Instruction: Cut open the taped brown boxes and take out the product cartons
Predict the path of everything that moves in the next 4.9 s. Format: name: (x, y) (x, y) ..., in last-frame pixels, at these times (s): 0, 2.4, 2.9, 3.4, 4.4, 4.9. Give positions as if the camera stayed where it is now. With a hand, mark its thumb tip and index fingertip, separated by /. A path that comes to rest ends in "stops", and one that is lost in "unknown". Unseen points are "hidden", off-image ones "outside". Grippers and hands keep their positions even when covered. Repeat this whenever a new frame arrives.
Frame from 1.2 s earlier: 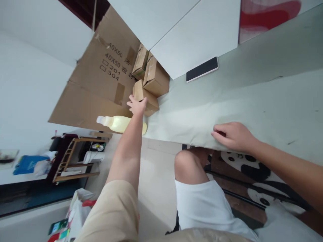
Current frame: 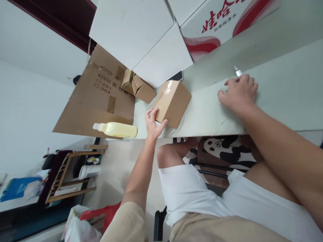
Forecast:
brown cardboard box: (172, 103) (180, 106) (179, 106) (182, 104) stops
white utility knife: (238, 73) (160, 101) (170, 95) (178, 89) (177, 87) (203, 75)
left hand: (166, 120)/(157, 109) (165, 112)/(169, 111) stops
right hand: (219, 86)/(228, 86) (177, 101)/(177, 98) (187, 89)/(191, 86) (193, 82)/(203, 79) (203, 80)/(205, 70) (211, 64)/(221, 63)

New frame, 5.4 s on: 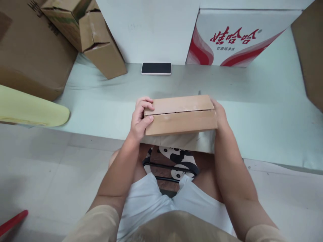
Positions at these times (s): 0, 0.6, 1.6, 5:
brown cardboard box: (181, 115) (182, 117) (178, 115) (176, 119)
yellow product carton: hidden (177, 112) (177, 112) (190, 111)
left hand: (153, 120)/(153, 111) (140, 117)/(137, 119) (137, 118)/(147, 119) (142, 133)/(154, 129)
right hand: (202, 104)/(201, 102) (224, 101)/(210, 114) (218, 108)/(195, 122) (183, 115)/(199, 98)

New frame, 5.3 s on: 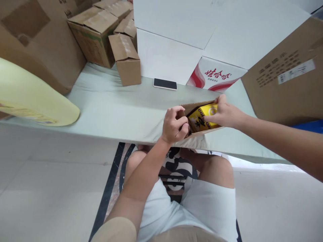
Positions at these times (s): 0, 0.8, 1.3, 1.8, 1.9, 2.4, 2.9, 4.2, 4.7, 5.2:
brown cardboard box: (197, 121) (184, 108) (170, 98) stops
yellow product carton: (204, 117) (212, 119) (217, 121) (208, 121) (211, 123) (209, 120) (209, 124) (219, 83) (239, 101) (243, 114)
left hand: (187, 124)/(185, 126) (162, 113)/(164, 118) (160, 105)/(159, 109) (207, 132)/(202, 120) (203, 132)/(196, 115) (194, 118)/(193, 122) (202, 117)/(190, 106) (218, 79)/(211, 82) (229, 104)/(224, 103) (204, 116)/(202, 120)

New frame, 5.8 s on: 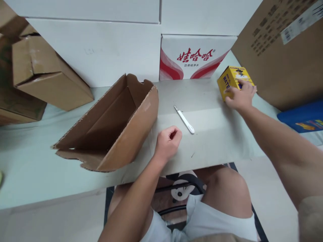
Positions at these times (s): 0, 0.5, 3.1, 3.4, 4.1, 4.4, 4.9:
brown cardboard box: (112, 124) (112, 124) (247, 68) (233, 65) stops
brown cardboard box: (49, 74) (49, 74) (49, 74) (49, 74) (49, 74) (55, 81) (63, 94)
yellow product carton: (234, 84) (229, 72) hidden hidden hidden hidden hidden
left hand: (181, 133)/(179, 140) (180, 133)/(178, 139) (188, 150)/(185, 156) (185, 146)/(181, 153) (148, 159)/(148, 165) (136, 160)/(136, 165) (113, 154)/(116, 157)
right hand: (225, 97)/(225, 93) (222, 82)/(224, 77) (278, 71)/(277, 63) unknown

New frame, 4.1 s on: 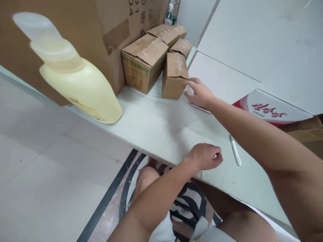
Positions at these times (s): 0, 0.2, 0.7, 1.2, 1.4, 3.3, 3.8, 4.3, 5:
brown cardboard box: (175, 75) (174, 76) (175, 86) (235, 144) (232, 143) (222, 137) (230, 142) (236, 144) (231, 144)
left hand: (218, 157)/(215, 161) (214, 152)/(211, 156) (206, 139)/(205, 142) (210, 127)/(206, 122) (218, 128)/(213, 121) (221, 126)/(213, 116) (220, 130)/(213, 118) (224, 136)/(221, 124) (228, 137)/(223, 120)
right hand: (186, 94)/(182, 84) (177, 88)/(177, 79) (187, 104)/(185, 91) (257, 161)/(253, 154) (256, 159)/(253, 152) unknown

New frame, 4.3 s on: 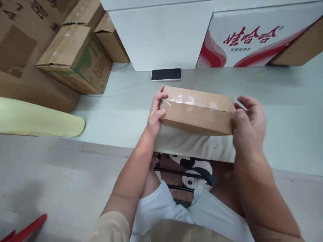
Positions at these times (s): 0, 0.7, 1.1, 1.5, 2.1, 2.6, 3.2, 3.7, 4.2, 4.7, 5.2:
brown cardboard box: (198, 111) (201, 112) (201, 115) (210, 116) (208, 116) (208, 116) (209, 116) (213, 116) (214, 117) (213, 118) (208, 112)
white utility knife: hidden hidden (253, 96) (279, 112) (247, 125) (244, 121) (247, 120) (260, 108) (268, 101) (254, 97) (257, 100)
left hand: (162, 112)/(167, 96) (172, 110)/(169, 89) (172, 116)/(165, 101) (178, 118)/(171, 103) (181, 119)/(175, 104) (180, 117)/(176, 103) (181, 120)/(175, 104) (180, 117)/(175, 103) (174, 112)/(175, 98) (175, 103)/(176, 102) (173, 95)/(169, 100)
right hand: (237, 110)/(238, 100) (223, 124)/(223, 118) (252, 110)/(256, 100) (315, 127)/(296, 123) (261, 125)/(247, 137) (248, 118)/(240, 132) (262, 104)/(248, 130) unknown

